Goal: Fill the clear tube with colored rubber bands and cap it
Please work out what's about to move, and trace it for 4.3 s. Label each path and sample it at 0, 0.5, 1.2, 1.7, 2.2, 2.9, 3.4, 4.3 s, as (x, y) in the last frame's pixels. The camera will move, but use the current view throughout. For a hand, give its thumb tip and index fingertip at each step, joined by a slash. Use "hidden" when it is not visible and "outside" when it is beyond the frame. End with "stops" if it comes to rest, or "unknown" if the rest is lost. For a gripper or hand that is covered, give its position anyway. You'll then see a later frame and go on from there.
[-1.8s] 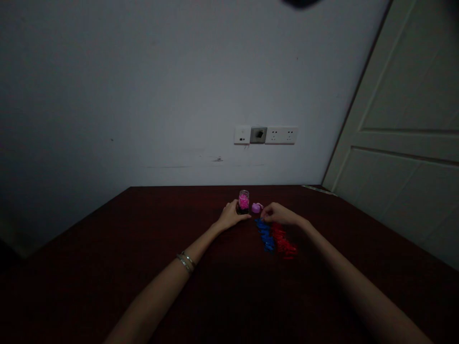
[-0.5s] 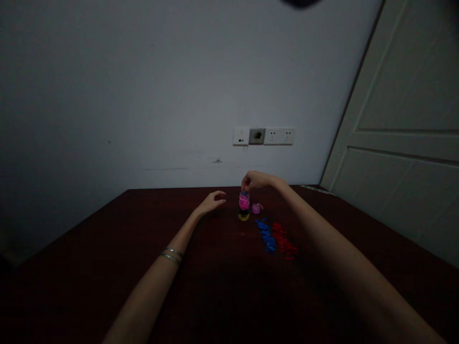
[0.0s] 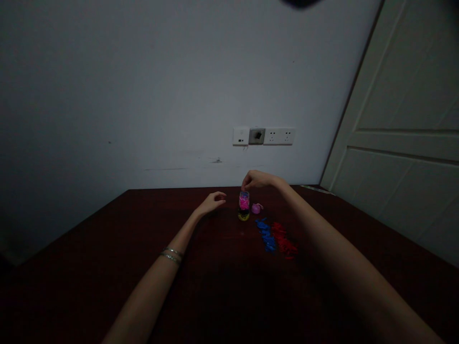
bunch of blue rubber bands: hidden hidden hidden (264, 227) (263, 220) (245, 188) (245, 192) (245, 194)
left hand: (225, 202)/(227, 197) (225, 180)/(225, 178) (262, 227)/(262, 224) (261, 227)/(262, 228) (261, 221)/(262, 224) (242, 189)/(246, 190) (242, 192)/(246, 193) (238, 186)/(238, 188)
right hand: (246, 190)/(243, 192) (263, 188)/(262, 190) (286, 210)/(283, 211) stops

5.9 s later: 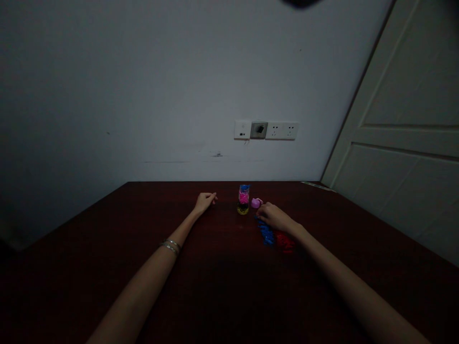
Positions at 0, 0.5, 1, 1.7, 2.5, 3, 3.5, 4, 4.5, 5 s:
bunch of blue rubber bands: (258, 216) (259, 200) (245, 185) (244, 188) hidden hidden hidden hidden hidden hidden
left hand: (216, 193)/(217, 200) (216, 193)/(217, 200) (216, 194)/(217, 201) (216, 194)/(218, 201) (217, 194)/(218, 202) (217, 195)/(218, 201) (223, 196)/(223, 195) (249, 209)/(241, 190) (244, 207)/(239, 190) (239, 212)/(241, 195)
right hand: (259, 216)/(257, 219) (261, 199)/(259, 201) (246, 184)/(243, 187) (242, 180)/(244, 188) (236, 178)/(242, 191) (239, 175)/(244, 187) (275, 186)/(273, 198) (272, 218)/(267, 215) (271, 237)/(266, 231) (272, 234)/(268, 234)

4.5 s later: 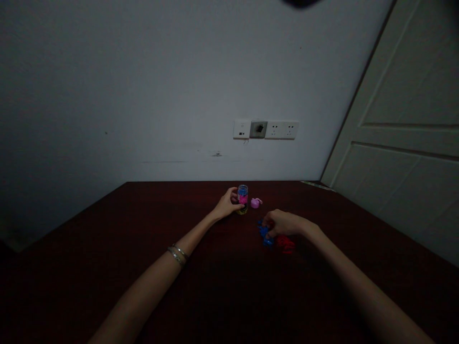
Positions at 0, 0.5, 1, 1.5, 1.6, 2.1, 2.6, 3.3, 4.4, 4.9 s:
bunch of blue rubber bands: (264, 230) (264, 230) (260, 222) (245, 184) (243, 185) (243, 190) hidden hidden hidden hidden
left hand: (243, 207)/(239, 190) (238, 212)/(240, 195) (221, 206)/(225, 201) (221, 206)/(226, 202) (221, 206)/(226, 202) (222, 206)/(226, 202) (222, 206)/(227, 203) (217, 198)/(223, 199) (263, 227)/(268, 225) (258, 226)/(263, 227)
right hand: (270, 238)/(266, 231) (272, 234)/(267, 234) (266, 223)/(262, 224) (248, 185)/(247, 186) (246, 185)/(245, 186) (245, 188)/(243, 189) (242, 184)/(248, 188) (272, 191)/(272, 198) (281, 204)/(279, 209) (281, 204)/(279, 209)

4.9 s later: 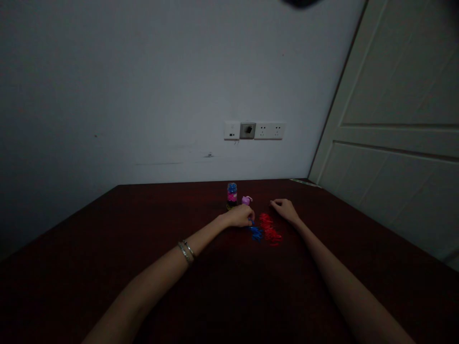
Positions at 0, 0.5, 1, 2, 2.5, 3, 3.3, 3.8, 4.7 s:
bunch of blue rubber bands: (252, 224) (238, 183) (234, 185) (234, 186) hidden hidden hidden hidden hidden
left hand: (250, 223)/(253, 224) (235, 185)/(239, 184) (232, 185)/(236, 184) (234, 181)/(234, 186) (237, 182)/(234, 190) (241, 181)/(233, 192) (242, 182)/(235, 192) unknown

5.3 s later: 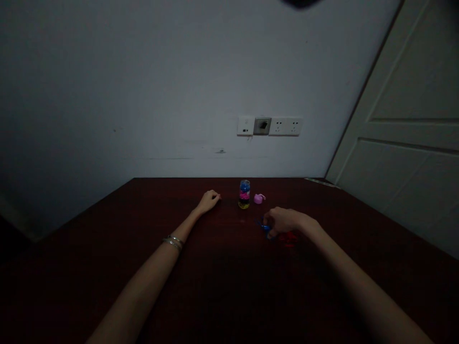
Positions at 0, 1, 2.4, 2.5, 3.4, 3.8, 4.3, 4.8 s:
bunch of blue rubber bands: (266, 228) (263, 225) (246, 183) (245, 185) hidden hidden hidden hidden
left hand: (220, 195)/(221, 200) (220, 195)/(221, 200) (220, 195)/(221, 200) (220, 195)/(221, 200) (220, 195)/(221, 200) (220, 195)/(221, 200) (220, 195)/(221, 200) (223, 182)/(222, 189)
right hand: (271, 237)/(266, 228) (267, 227)/(264, 227) (247, 182)/(245, 182) (246, 182)/(246, 183) (235, 180)/(239, 186) (237, 180)/(244, 189) (245, 172)/(248, 181) (286, 191)/(285, 197)

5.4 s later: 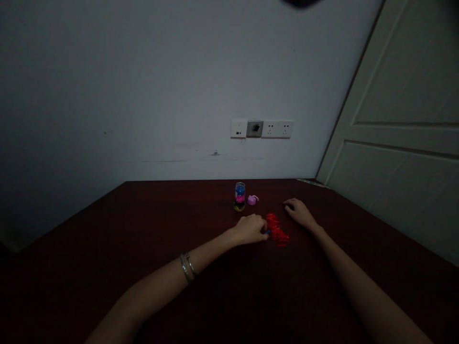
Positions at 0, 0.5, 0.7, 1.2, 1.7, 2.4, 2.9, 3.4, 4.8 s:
bunch of blue rubber bands: (268, 232) (256, 227) (258, 226) (257, 231) (258, 232) (242, 182) (241, 185) (240, 187) hidden
left hand: (267, 237)/(264, 231) (256, 223)/(258, 222) (253, 223)/(264, 222) (252, 234)/(262, 231) (251, 233)/(256, 236) (238, 183)/(243, 184) (240, 183)/(244, 184) (238, 183)/(241, 184) (212, 193)/(213, 199)
right hand: (286, 207)/(282, 204) (286, 207)/(282, 204) (285, 207)/(281, 205) (286, 207)/(281, 204) (286, 207)/(281, 205) (285, 207)/(282, 205) (286, 207)/(282, 205) (286, 207)/(282, 205) (266, 225)/(257, 225)

